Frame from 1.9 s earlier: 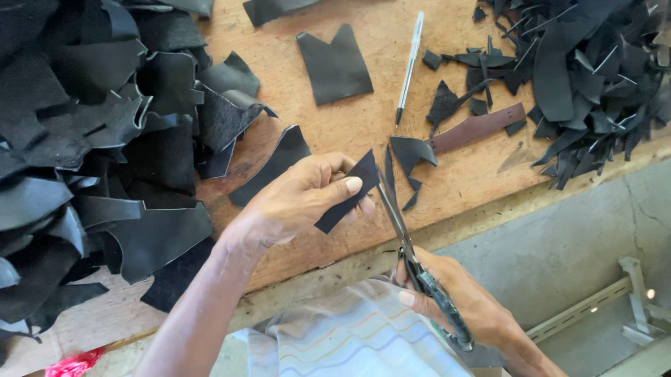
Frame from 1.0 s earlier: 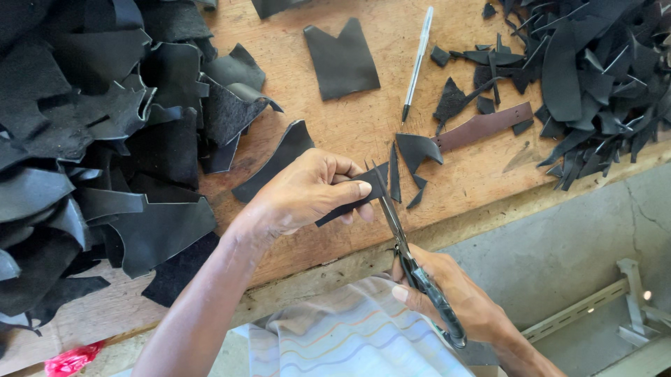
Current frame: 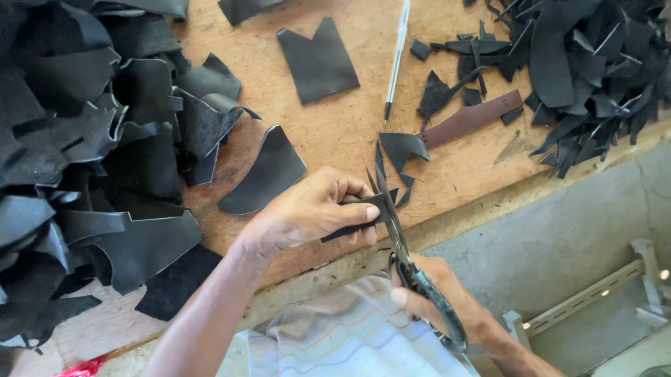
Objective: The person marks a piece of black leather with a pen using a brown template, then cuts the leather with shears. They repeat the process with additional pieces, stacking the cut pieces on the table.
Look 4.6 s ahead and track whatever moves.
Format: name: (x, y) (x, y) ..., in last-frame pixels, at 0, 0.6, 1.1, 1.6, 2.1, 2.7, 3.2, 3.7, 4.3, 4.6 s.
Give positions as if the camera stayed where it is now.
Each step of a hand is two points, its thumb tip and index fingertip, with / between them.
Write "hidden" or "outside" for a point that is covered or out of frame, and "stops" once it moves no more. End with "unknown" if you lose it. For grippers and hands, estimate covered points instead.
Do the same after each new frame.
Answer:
large shears with black handles: (402, 254) (414, 162) (469, 113) (438, 144) (449, 112) (444, 217) (396, 238) (394, 238) (393, 235) (393, 231)
small rectangular black leather piece: (359, 217) (322, 164) (327, 144) (343, 130) stops
curved black leather piece: (266, 174) (266, 174) (266, 174) (260, 185) (325, 182) (320, 145) (329, 148) (332, 148) (334, 149) (340, 147)
brown template strip: (472, 118) (472, 118) (457, 124) stops
left hand: (375, 209)/(379, 219) (315, 158)/(303, 146) (306, 156)/(300, 139) (246, 190)/(238, 180) (330, 208)/(311, 158) (339, 161)/(334, 153) (351, 165)/(347, 153) (352, 165)/(345, 146) (355, 166)/(350, 151) (349, 166)/(346, 149)
right hand: (396, 296)/(405, 293) (383, 205)/(416, 200) (460, 139)/(478, 141) (403, 180)/(417, 162) (390, 176)/(403, 162) (429, 262)/(424, 248) (378, 284)/(395, 271) (374, 279)/(392, 267) (383, 273)/(393, 273) (381, 267)/(392, 274)

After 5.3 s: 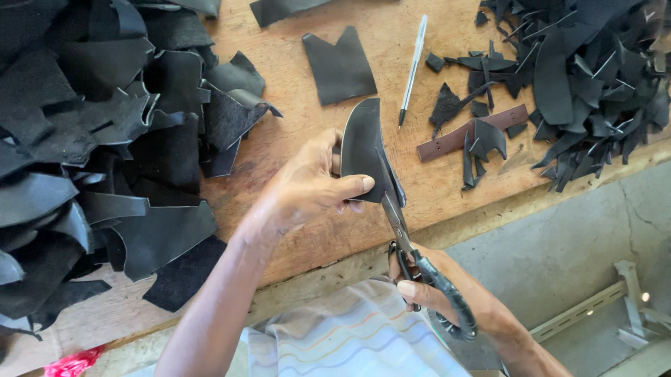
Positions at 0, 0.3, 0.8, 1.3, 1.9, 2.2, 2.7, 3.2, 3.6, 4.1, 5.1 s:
curved black leather piece: (363, 150) (362, 149) (365, 145) (364, 145) (367, 151) (376, 157) (376, 157) (372, 165) (376, 170) (376, 173) (383, 184)
left hand: (370, 182)/(365, 152) (369, 179)/(360, 152) (365, 163)/(364, 151) (364, 162)/(363, 153) (370, 170)/(368, 157) (379, 178)/(383, 165) (380, 177)/(386, 165) (364, 156)/(370, 154) (369, 163)/(378, 167) (370, 163)/(380, 173) (377, 162)/(388, 169)
right hand: (398, 287)/(400, 285) (396, 282)/(402, 283) (396, 280)/(404, 280) (391, 274)/(400, 278) (389, 279)/(400, 281) (393, 274)/(404, 273) (393, 273)/(399, 274) (388, 281)/(399, 283) (389, 272)/(398, 270) stops

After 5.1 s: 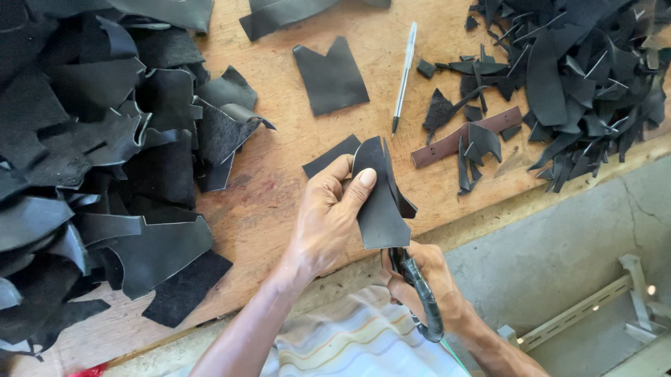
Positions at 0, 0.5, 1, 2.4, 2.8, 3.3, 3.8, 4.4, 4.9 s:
large shears with black handles: (399, 257) (407, 263) (415, 249) (455, 128) (455, 128) (455, 128) (455, 128) (455, 128) (458, 149)
small rectangular black leather piece: (330, 156) (330, 156) (330, 156) (330, 156) (342, 168) outside outside outside outside
curved black leather piece: (379, 194) (380, 200) (398, 207) (283, 187) (302, 204) (316, 49) (315, 14) (295, 13) (295, 13)
left hand: (372, 172)/(383, 178) (377, 177)/(388, 178) (397, 183)/(410, 181) (285, 213)/(251, 171) (289, 236)/(283, 191) (294, 85)/(297, 13) (312, 39)/outside (345, 109)/(345, 84) (402, 188)/(384, 136)
right hand: (390, 278)/(394, 276) (381, 269)/(388, 267) (390, 256)/(389, 259) (381, 177)/(367, 145) (367, 184)/(351, 152) (408, 39)/outside (372, 21)/outside (462, 100)/(475, 85) (467, 205)/(481, 171)

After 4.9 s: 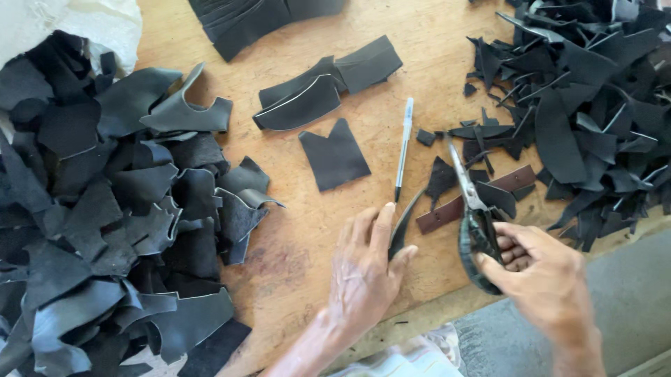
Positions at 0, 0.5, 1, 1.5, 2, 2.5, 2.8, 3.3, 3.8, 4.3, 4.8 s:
large shears with black handles: (474, 204) (590, 203) (568, 214) (559, 217) (571, 226) (536, 186) (463, 159) (458, 154) stops
brown template strip: (472, 201) (472, 201) (485, 181) (326, 215) stops
thin tapered black leather offcut: (403, 225) (419, 192) (413, 192) (408, 193) (466, 165) (495, 151) (489, 140) stops
small pointed grey-black leather scrap: (245, 178) (245, 178) (245, 178) (245, 178) (245, 178) (245, 178) (245, 178) (245, 178) (265, 184) (262, 293) (207, 305)
left hand: (411, 255)/(389, 206) (444, 256)/(441, 211) (435, 215)/(441, 209) (468, 285)/(432, 212) (501, 246)/(470, 150) (492, 207)/(478, 149) (356, 239)/(348, 207) (316, 288)/(313, 263) (284, 274)/(284, 248) (263, 322)/(243, 296) (217, 318)/(199, 289)
right hand: (488, 263)/(502, 226) (530, 251)/(557, 237) (518, 245)/(542, 233) (510, 245)/(536, 232) (517, 256)/(543, 245) (504, 234)/(528, 219) (465, 213)/(492, 187) (324, 238)/(305, 207) (278, 183)/(267, 170) (258, 241)/(253, 219) (269, 225)/(226, 198)

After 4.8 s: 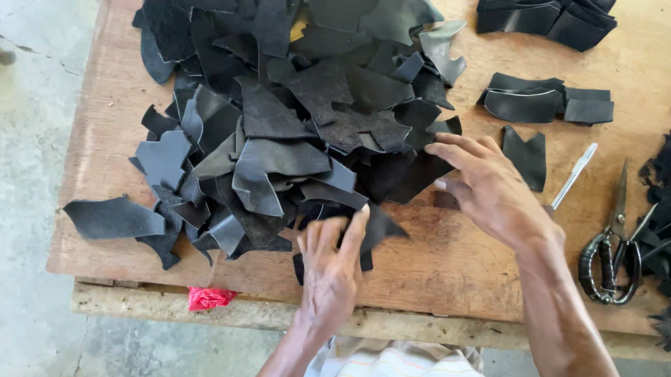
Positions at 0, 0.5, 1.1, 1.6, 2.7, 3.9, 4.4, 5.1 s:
black leather scrap with stepped edge: (421, 173) (428, 189) (429, 166) (414, 164) (395, 154) stops
broad glossy black leather scrap: (278, 162) (279, 162) (315, 181) (320, 184) (309, 168) hidden hidden hidden
long irregular black leather scrap: hidden hidden hidden hidden hidden (363, 183) (338, 200) (385, 186)
left hand: (354, 244)/(364, 210) (278, 183)/(231, 148) (318, 209)/(302, 165) (308, 193)/(299, 160) (338, 191)/(312, 161) (321, 207)/(300, 188) (167, 121)/(116, 62) (345, 151)/(343, 94)
right hand: (441, 190)/(427, 147) (441, 196)/(441, 175) (465, 171)/(456, 150) (453, 169)/(442, 149) (428, 32)/outside (402, 213)/(398, 210) (406, 190)/(401, 174) (422, 189)/(418, 179)

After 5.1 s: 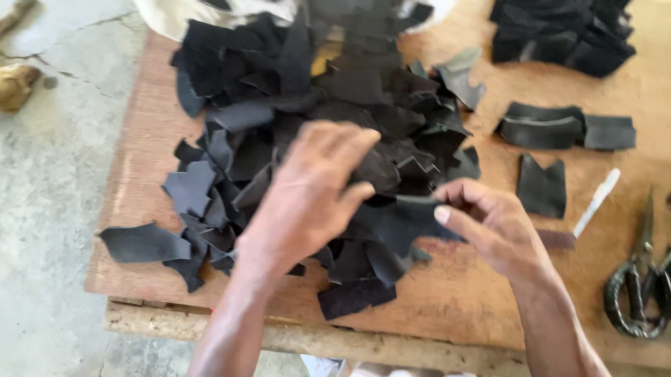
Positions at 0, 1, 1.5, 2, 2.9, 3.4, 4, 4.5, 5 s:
long irregular black leather scrap: (404, 220) (408, 228) (406, 233) (406, 233) (406, 233) (406, 233) hidden hidden hidden
jagged black leather scrap: hidden (324, 148) (262, 153) (276, 158) (282, 156) (315, 174) hidden hidden hidden
bunch of flat black leather scraps: hidden (376, 138) (376, 138) (411, 63) (408, 30) (378, 80) (374, 85) (374, 85) hidden
handful of black leather scraps: hidden hidden hidden hidden hidden hidden (325, 169) (267, 162) (315, 56)
left hand: (364, 183)/(363, 131) (330, 182)/(310, 164) (268, 184)/(254, 164) (274, 189)/(268, 172) (284, 185)/(272, 158) (317, 194)/(319, 178) (398, 268)/(369, 249) (391, 288)/(375, 253) (350, 229)/(349, 214)
right hand: (440, 217)/(435, 207) (421, 219)/(415, 206) (379, 184)/(387, 132) (418, 90)/(412, 42) (448, 43)/(434, 13) (409, 95)/(424, 25) (322, 195)/(296, 149) (294, 180)/(279, 133) (331, 42)/(330, 17)

